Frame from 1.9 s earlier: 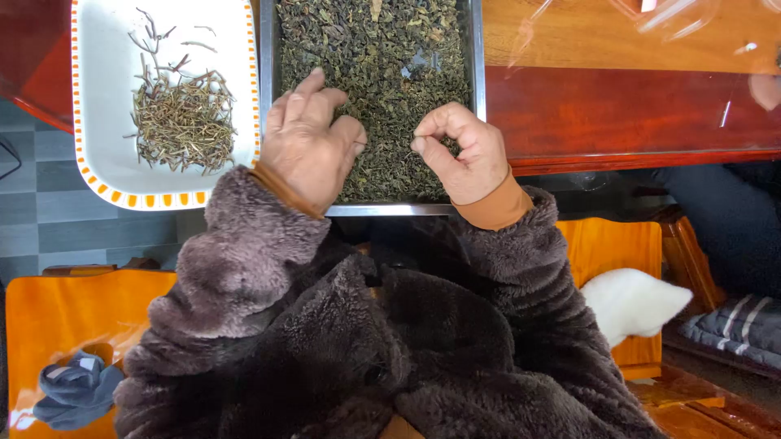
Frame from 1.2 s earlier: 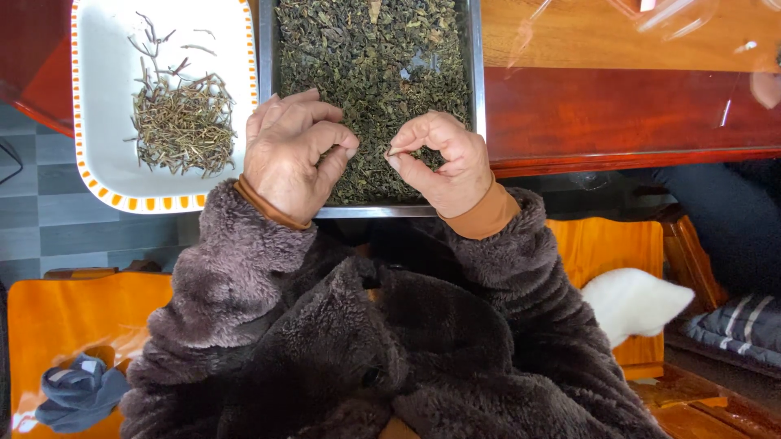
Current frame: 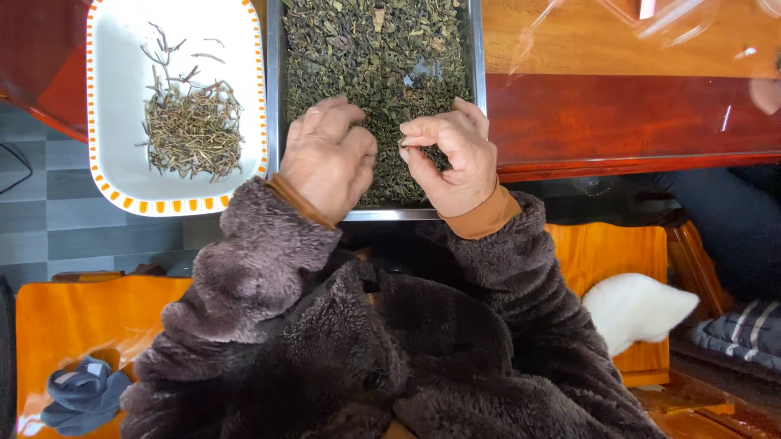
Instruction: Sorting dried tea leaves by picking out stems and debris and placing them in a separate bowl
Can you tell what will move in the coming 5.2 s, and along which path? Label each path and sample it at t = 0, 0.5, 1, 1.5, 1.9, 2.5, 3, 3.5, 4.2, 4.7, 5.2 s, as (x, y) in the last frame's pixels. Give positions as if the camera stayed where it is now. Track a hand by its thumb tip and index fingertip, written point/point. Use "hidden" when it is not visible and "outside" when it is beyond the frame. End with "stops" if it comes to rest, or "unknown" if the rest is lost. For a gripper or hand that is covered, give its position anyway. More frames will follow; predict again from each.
left hand: (363, 160)/(365, 160) (359, 147)/(362, 148) (358, 139)/(361, 138) (356, 169)/(363, 165) (361, 148)/(363, 154) (352, 127)/(354, 129) (355, 137)/(363, 131) (352, 131)/(355, 116) (346, 172)/(352, 187) (325, 147)/(326, 159) (327, 155)/(331, 144)
right hand: (405, 144)/(404, 131) (400, 145)/(395, 144) (399, 148)/(393, 149) (405, 144)/(396, 143) (403, 150)/(398, 147) (399, 146)/(394, 143) (391, 138)/(381, 133) (396, 139)/(395, 141) (406, 148)/(405, 149) (376, 167)/(376, 168) (375, 164)/(376, 159)

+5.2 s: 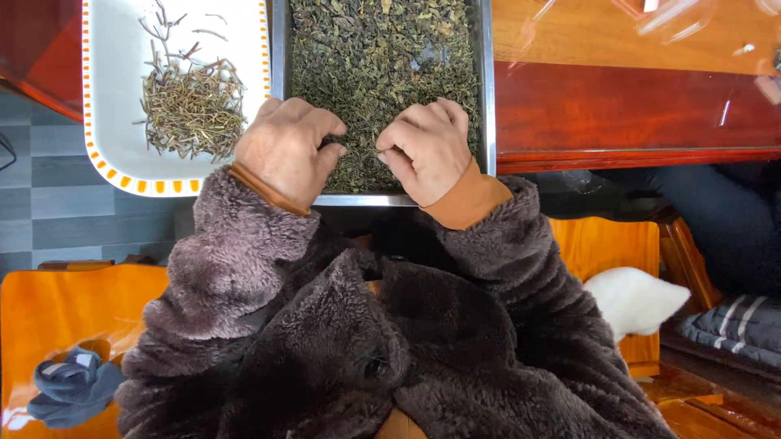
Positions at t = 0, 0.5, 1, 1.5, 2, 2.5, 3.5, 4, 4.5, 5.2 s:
small tea stem: (376, 152) (374, 149) (356, 133) hidden hidden hidden hidden hidden hidden hidden
left hand: (334, 142)/(338, 131) (369, 137)/(367, 148) (345, 121)/(348, 136) (325, 127)/(326, 134) (372, 142)/(370, 148) (364, 136)/(363, 113) (330, 123)/(348, 99) (326, 124)/(344, 89) (330, 126)/(342, 93) (346, 129)/(352, 104)
right hand: (382, 153)/(383, 148) (378, 146)/(384, 147) (440, 139)/(446, 130) (448, 140)/(448, 143) (431, 158)/(438, 144) (410, 153)/(391, 133) (426, 152)/(442, 106) (439, 90)/(429, 80) (443, 123)/(439, 128) (438, 109)/(437, 116)

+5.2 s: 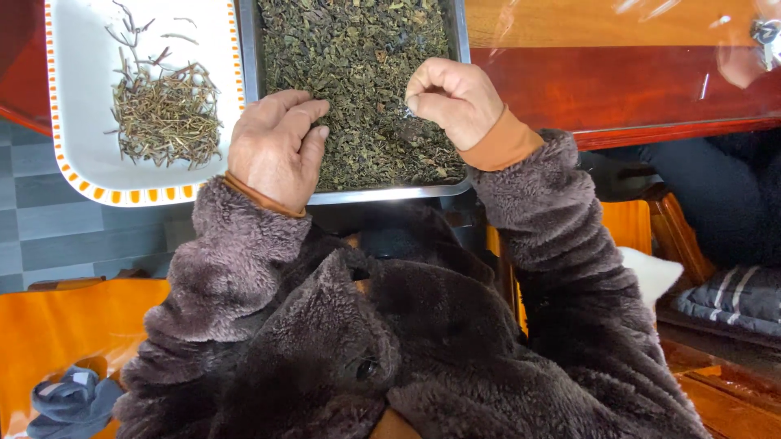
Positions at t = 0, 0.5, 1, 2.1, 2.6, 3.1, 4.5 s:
left hand: (320, 126)/(325, 100) (332, 122)/(329, 98) (345, 142)/(327, 98) (339, 138)/(330, 106) (370, 119)/(355, 98) (342, 112)/(335, 134) (332, 130)/(324, 139)
right hand: (413, 100)/(412, 107) (408, 72)/(397, 79) (387, 100)/(428, 50) (418, 94)/(415, 103) (385, 110)/(388, 111) (415, 96)/(416, 100) (446, 162)/(419, 167)

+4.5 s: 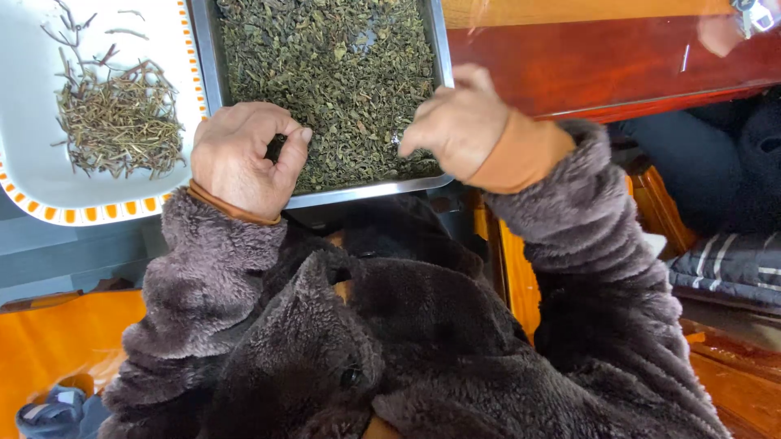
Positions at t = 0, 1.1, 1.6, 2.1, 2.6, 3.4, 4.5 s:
small tea stem: hidden (364, 98) (364, 98) (329, 132) (311, 137) hidden hidden
left hand: (301, 129)/(294, 139) (302, 131)/(295, 140) (160, 101)/(104, 55) (331, 132)/(325, 139) (305, 126)/(305, 142) (75, 144)/(46, 129) (75, 157)/(24, 138)
right hand: (426, 153)/(398, 161) (371, 92)/(372, 102) (365, 95)/(370, 101) (323, 140)/(337, 136) (338, 139)/(346, 137) (423, 111)/(427, 84) (419, 105)/(422, 81)

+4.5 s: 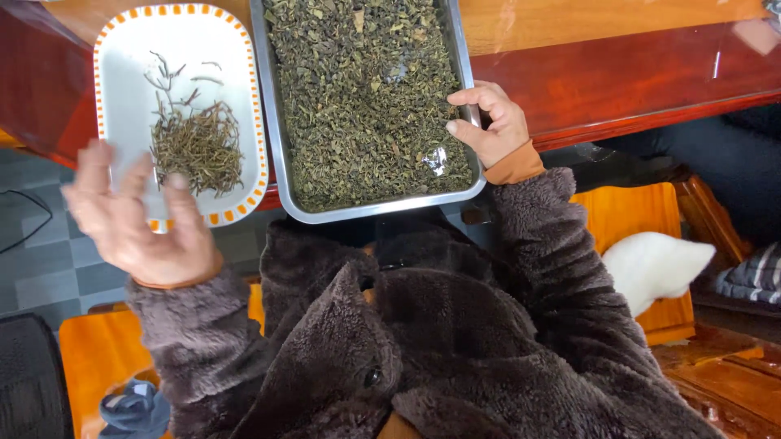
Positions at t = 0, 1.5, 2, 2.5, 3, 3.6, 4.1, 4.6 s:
left hand: (175, 172)/(145, 158) (366, 221)/(365, 214) (361, 226)/(366, 214) (355, 211)/(358, 204) (387, 187)/(377, 164) (363, 189)/(366, 176) (341, 176)/(352, 159) (303, 184)/(274, 145)
right hand: (449, 123)/(452, 101) (439, 96)/(436, 104) (268, 99)/(278, 110) (399, 62)/(395, 68) (421, 163)/(405, 174) (408, 147)/(399, 129) (396, 147)/(391, 140) (395, 115)/(399, 125)

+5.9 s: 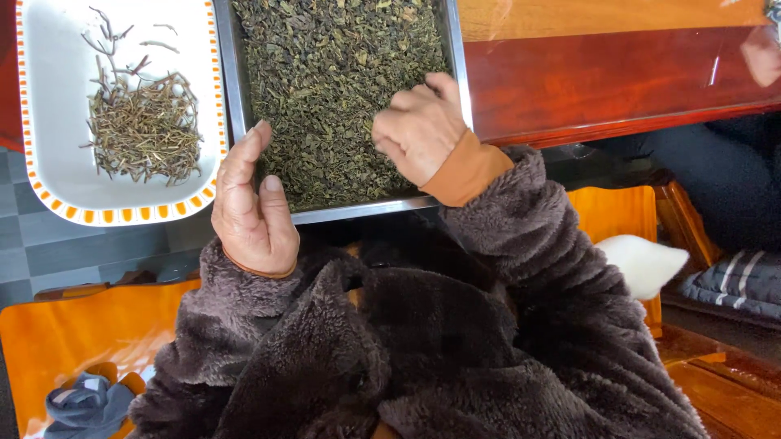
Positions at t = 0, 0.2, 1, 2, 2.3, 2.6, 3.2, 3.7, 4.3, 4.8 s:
small tea stem: hidden hidden hidden (354, 144) (305, 140) hidden hidden hidden hidden hidden
small tea stem: hidden hidden hidden hidden hidden hidden hidden (375, 123) (355, 142) (332, 152)
left hand: (267, 179)/(252, 138) (268, 178)/(257, 137) (285, 174)/(290, 139) (355, 151)/(347, 141) (304, 127)/(304, 146) (158, 117)/(144, 101) (298, 147)/(293, 142) (312, 156)/(310, 148) (347, 151)/(343, 144) (329, 150)/(325, 158)
right hand: (383, 131)/(384, 153) (372, 145)/(376, 154) (393, 103)/(385, 112) (362, 135)/(363, 140) (394, 100)/(393, 114) (389, 134)/(388, 126) (381, 135)/(383, 127) (381, 116)/(386, 122) (364, 138)/(362, 143) (370, 140)/(360, 117)

